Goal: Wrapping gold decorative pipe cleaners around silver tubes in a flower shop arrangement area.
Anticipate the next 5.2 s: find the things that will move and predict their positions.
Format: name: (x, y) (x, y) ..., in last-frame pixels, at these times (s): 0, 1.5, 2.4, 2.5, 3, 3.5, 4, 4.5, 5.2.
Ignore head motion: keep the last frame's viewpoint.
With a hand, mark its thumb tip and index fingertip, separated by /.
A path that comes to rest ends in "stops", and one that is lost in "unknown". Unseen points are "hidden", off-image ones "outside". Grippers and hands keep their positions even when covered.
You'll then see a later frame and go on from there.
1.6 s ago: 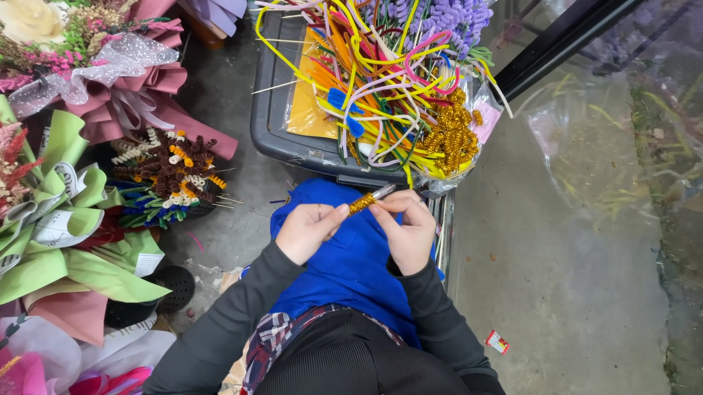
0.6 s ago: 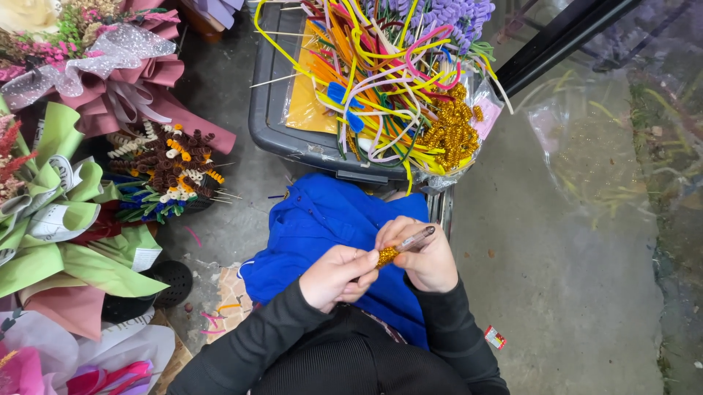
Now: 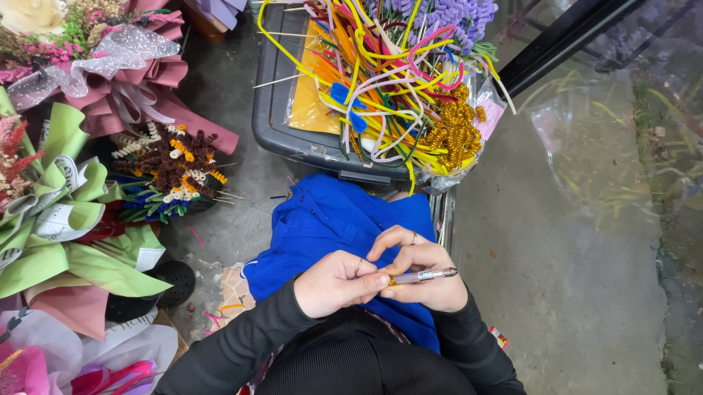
silver pen-like tube: (404, 279) (353, 241) (335, 234) (332, 234) (328, 223) (353, 220) (377, 207) (401, 213) (391, 246)
gold pipe cleaner: (390, 281) (474, 123) hidden hidden hidden hidden hidden hidden hidden
gold pipe cleaner: hidden hidden hidden hidden (372, 174) (434, 222) (403, 233) (395, 252) (474, 172)
left hand: (386, 277)/(365, 303) (345, 250)/(354, 257) (329, 250)/(332, 257) (328, 249)/(331, 257) (319, 238)/(333, 234) (341, 235)/(353, 235) (380, 226)/(376, 222) (393, 222)/(381, 231) (390, 244)/(365, 258)
right hand: (383, 296)/(385, 279) (469, 131)/(478, 135) (358, 158)/(365, 157) (358, 158)/(364, 157) (388, 206)/(392, 203) (472, 234)/(477, 235) (400, 227)/(383, 214) (399, 228)/(388, 247) (388, 228)/(400, 226)

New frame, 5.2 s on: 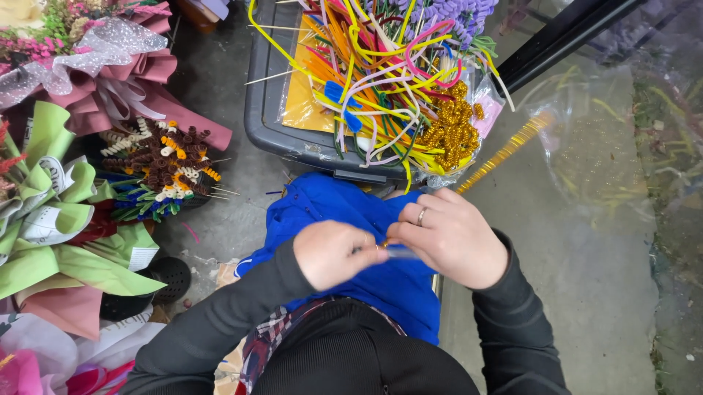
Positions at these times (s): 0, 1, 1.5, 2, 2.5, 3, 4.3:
silver pen-like tube: (387, 252) (378, 214) (402, 250) (373, 203) (382, 237) (376, 215) (357, 169)
gold pipe cleaner: (472, 179) (468, 197) (391, 241) (378, 227) (384, 227) (370, 217) (361, 172)
left hand: (386, 250)/(360, 264) (367, 209)/(353, 233) (387, 246)/(357, 267) (354, 202)/(338, 232) (367, 232)/(340, 256) (355, 214)/(334, 247) (340, 172)/(323, 200)
right hand: (383, 236)/(396, 234) (378, 217)/(388, 217) (393, 231)/(383, 235) (380, 234)/(377, 232) (394, 211)/(394, 212) (377, 215)/(364, 213) (378, 198)/(373, 198)

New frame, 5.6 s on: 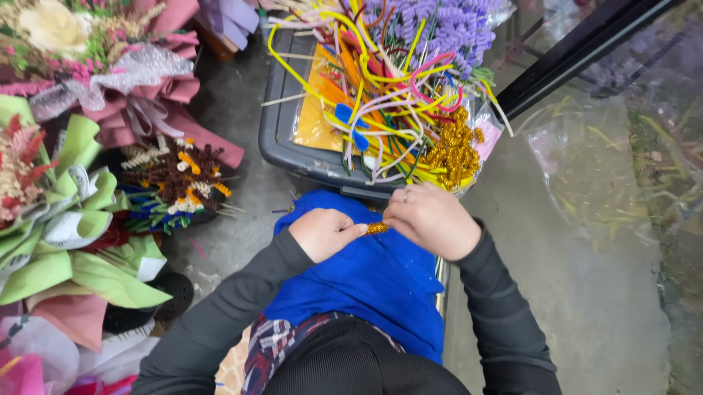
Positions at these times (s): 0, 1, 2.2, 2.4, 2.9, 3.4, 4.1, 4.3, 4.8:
silver pen-like tube: (376, 228) (391, 272) (405, 298) (401, 292) (384, 266) (367, 269) (331, 245) (332, 249) (338, 243)
gold pipe cleaner: (377, 228) (388, 273) (406, 298) (402, 292) (384, 266) (389, 260) (478, 137) hidden hidden
left hand: (360, 223)/(342, 246) (374, 273)/(349, 301) (398, 289)/(380, 326) (396, 297)/(385, 315) (380, 279)/(373, 298) (362, 276)/(353, 290) (326, 257)/(328, 264) (325, 251)/(332, 262) (341, 245)/(344, 249)
right hand: (386, 219)/(391, 219) (417, 250)/(408, 261) (415, 294)/(416, 294) (415, 296)/(413, 295) (394, 284)/(387, 274) (382, 271)/(382, 262) (485, 138)/(476, 138) (488, 140)/(478, 142) (347, 161)/(350, 162)

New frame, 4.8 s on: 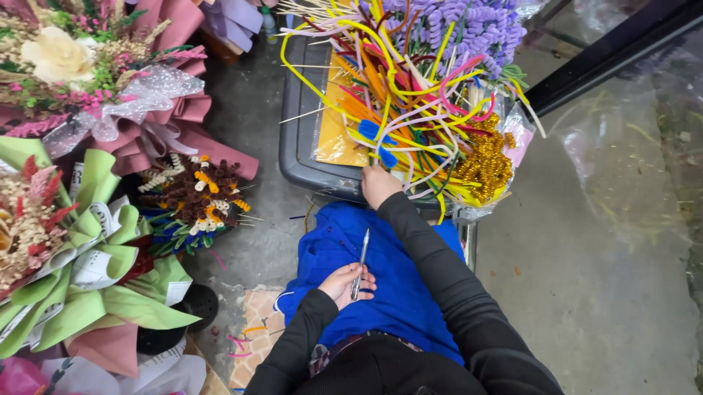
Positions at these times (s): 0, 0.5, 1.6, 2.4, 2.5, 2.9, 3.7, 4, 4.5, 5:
silver pen-like tube: (360, 264) (363, 263) (362, 263) (358, 264) (358, 264) (355, 264) (408, 215) (434, 225) (451, 249) (473, 282)
gold pipe cleaner: hidden hidden hidden (380, 189) (382, 195) (399, 224) (470, 298) (462, 332) (456, 310) (449, 323)
left hand: (363, 266)/(366, 269) (363, 264)/(368, 269) (362, 264)/(367, 269) (358, 265)/(364, 270) (357, 265)/(363, 270) (355, 264)/(360, 270) (387, 246)/(397, 237) (425, 257)/(417, 248) (435, 268)/(426, 259) (448, 285)/(432, 297)
right hand: (364, 177)/(367, 177) (413, 252)/(418, 238) (446, 223)/(455, 218) (382, 203)/(385, 204) (390, 216)/(392, 216) (419, 265)/(419, 264) (583, 284)/(574, 277) (466, 260)/(433, 257) (458, 268)/(431, 273) (444, 277)/(429, 297)

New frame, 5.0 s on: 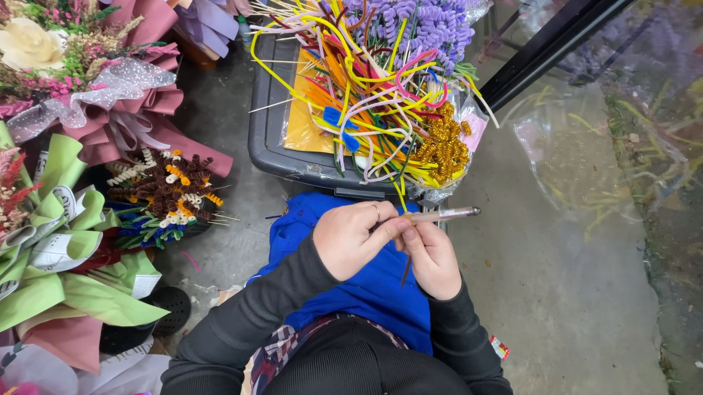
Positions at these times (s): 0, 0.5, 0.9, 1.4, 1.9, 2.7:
silver pen-like tube: (426, 217) (390, 234) (394, 205) (398, 245) (402, 222) (405, 244)
gold pipe cleaner: (409, 261) (499, 161) (417, 226) (472, 180) (387, 231) (392, 244)
left hand: (403, 219)/(392, 236) (395, 236)/(379, 246) (377, 206)/(362, 229) (391, 241)/(367, 257) (386, 220)/(367, 244) (386, 242)/(360, 263)
right hand: (406, 224)/(393, 246) (391, 223)/(406, 222) (383, 225)/(379, 224) (397, 219)/(404, 218) (388, 233)/(385, 238) (398, 240)/(391, 247)

